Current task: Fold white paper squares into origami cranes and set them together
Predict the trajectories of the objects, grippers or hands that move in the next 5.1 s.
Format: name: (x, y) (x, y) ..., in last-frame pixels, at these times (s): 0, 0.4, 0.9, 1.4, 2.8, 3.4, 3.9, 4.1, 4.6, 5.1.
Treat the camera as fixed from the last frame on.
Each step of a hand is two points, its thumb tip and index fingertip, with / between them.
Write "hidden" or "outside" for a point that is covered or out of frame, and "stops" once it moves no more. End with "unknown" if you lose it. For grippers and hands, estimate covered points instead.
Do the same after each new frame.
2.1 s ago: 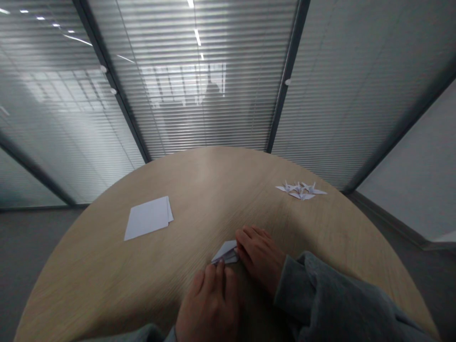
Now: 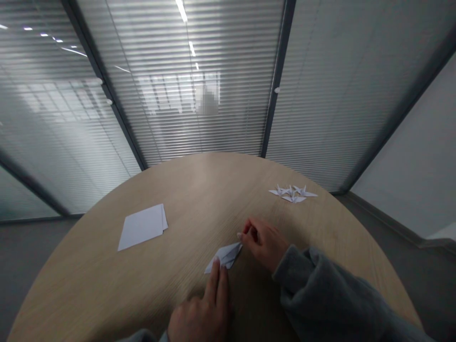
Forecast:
partly folded white paper crane: (225, 256) (227, 254) (222, 266) (220, 254) (221, 249) (215, 242) (218, 242) (220, 243) (222, 243) (223, 248)
left hand: (213, 299)/(224, 271) (211, 286)/(226, 262) (219, 248)/(218, 262) (217, 240)/(218, 255) (225, 244)/(222, 251) (215, 236)/(214, 243) (215, 234)/(217, 253) (218, 236)/(219, 255) (218, 237)/(222, 257) (221, 240)/(222, 267)
right hand: (242, 234)/(245, 236) (238, 242)/(239, 243) (232, 242)/(235, 244) (226, 244)/(231, 249) (223, 251)/(231, 259) (227, 248)/(231, 256) (228, 249)/(229, 245) (229, 247)/(229, 239) (228, 256)/(231, 237) (229, 261)/(231, 252)

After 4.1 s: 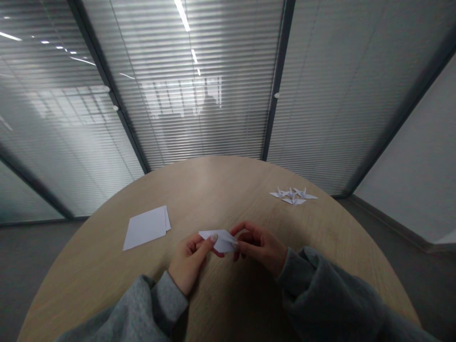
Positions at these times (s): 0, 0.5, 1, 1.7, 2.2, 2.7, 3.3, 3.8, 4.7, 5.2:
left hand: (220, 234)/(221, 253) (220, 235)/(224, 256) (223, 238)/(224, 264) (223, 240)/(221, 266) (221, 241)/(222, 266) (219, 242)/(223, 270) (222, 243)/(224, 264) (225, 244)/(232, 261) (228, 249)/(232, 262) (229, 251)/(232, 261)
right hand: (230, 245)/(231, 238) (230, 253)/(232, 236) (230, 259)/(232, 250) (227, 258)/(230, 255) (228, 256)/(228, 255) (230, 257)/(230, 259) (233, 251)/(231, 255) (230, 248)/(231, 249) (232, 243)/(236, 244) (233, 244)/(238, 247)

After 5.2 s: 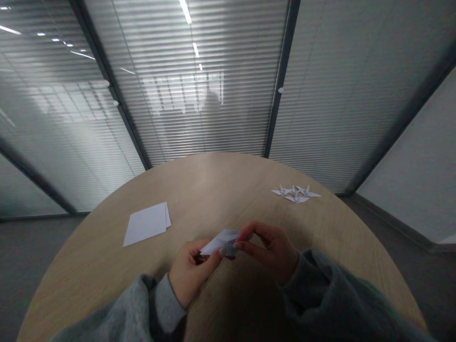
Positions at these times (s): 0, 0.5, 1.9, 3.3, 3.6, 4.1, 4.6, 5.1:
partly folded white paper crane: (224, 243) (223, 242) (220, 243) (219, 243) (217, 240) (225, 239) (226, 239) (221, 229)
left hand: (230, 251)/(232, 260) (227, 246)/(229, 257) (226, 245)/(232, 250) (224, 244)/(229, 252) (221, 241)/(224, 251) (229, 246)/(232, 255) (229, 245)/(233, 260) (216, 232)/(225, 247)
right hand: (233, 243)/(239, 246) (237, 243)/(245, 247) (236, 245)/(249, 246) (235, 242)/(235, 251) (238, 236)/(230, 252) (233, 243)/(237, 246) (229, 244)/(235, 245) (235, 230)/(232, 240)

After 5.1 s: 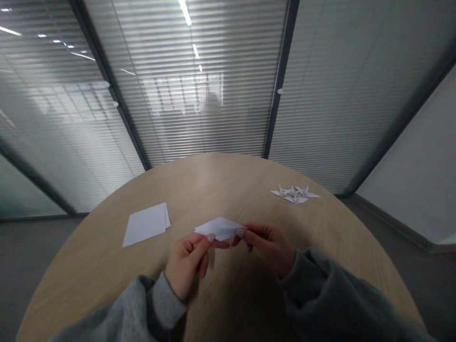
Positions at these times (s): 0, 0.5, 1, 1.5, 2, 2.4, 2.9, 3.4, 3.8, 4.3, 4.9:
partly folded white paper crane: (221, 229) (220, 228) (226, 239) (223, 245) (226, 246) (226, 240) stops
left hand: (216, 232)/(225, 247) (216, 232)/(224, 247) (229, 248)/(228, 255) (226, 246)/(222, 262) (229, 248)/(227, 256) (224, 244)/(223, 229) (224, 249)/(222, 245) (220, 250)/(222, 252) (221, 251)/(221, 256) (223, 248)/(216, 258) (224, 249)/(212, 260)
right hand: (235, 230)/(231, 240) (236, 231)/(229, 232) (231, 241)/(236, 244) (228, 249)/(232, 251) (231, 245)/(236, 250) (237, 239)/(236, 244) (235, 245)/(232, 235) (234, 253)/(234, 248) (232, 253)/(239, 254) (232, 247)/(243, 250) (233, 245)/(244, 249)

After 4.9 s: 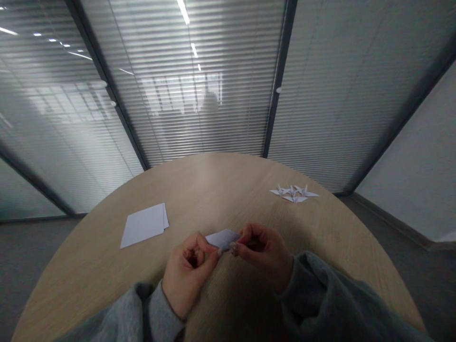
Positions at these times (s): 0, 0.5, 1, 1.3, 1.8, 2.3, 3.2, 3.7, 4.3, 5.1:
partly folded white paper crane: (225, 239) (223, 238) (225, 241) (223, 241) (222, 246) (219, 246) (219, 246) (217, 241) (220, 242) (225, 244)
left hand: (221, 250)/(209, 262) (221, 245)/(210, 254) (219, 249)/(207, 264) (221, 245)/(209, 240) (228, 251)/(224, 267) (223, 248)/(222, 267) (220, 250)/(219, 268) (218, 246)/(216, 264) (219, 247)/(219, 265) (224, 248)/(223, 267)
right hand: (230, 246)/(241, 249) (231, 245)/(237, 245) (230, 245)/(241, 249) (231, 244)/(242, 247) (226, 251)/(241, 251) (236, 240)/(241, 245) (236, 244)/(245, 245) (235, 243)/(237, 241) (236, 237)/(238, 244) (230, 246)/(236, 249)

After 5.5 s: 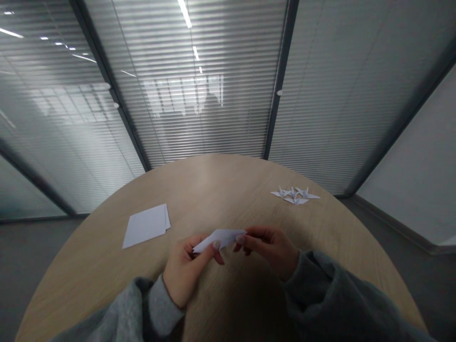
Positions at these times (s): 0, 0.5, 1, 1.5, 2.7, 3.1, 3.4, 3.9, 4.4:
partly folded white paper crane: (221, 238) (221, 238) (224, 244) (227, 247) (226, 251) (229, 253) (229, 256) (224, 258) (226, 253)
left hand: (221, 244)/(220, 264) (220, 241)/(219, 261) (225, 249)/(224, 268) (227, 251)/(227, 269) (226, 254)/(231, 251) (226, 251)/(230, 263) (226, 251)/(232, 264) (226, 246)/(233, 268) (221, 246)/(226, 259)
right hand: (235, 241)/(234, 249) (239, 230)/(238, 242) (233, 242)/(240, 251) (229, 249)/(233, 254) (234, 251)/(231, 252) (236, 249)/(233, 250) (237, 253)/(232, 260) (238, 261)/(227, 262) (236, 248)/(233, 247)

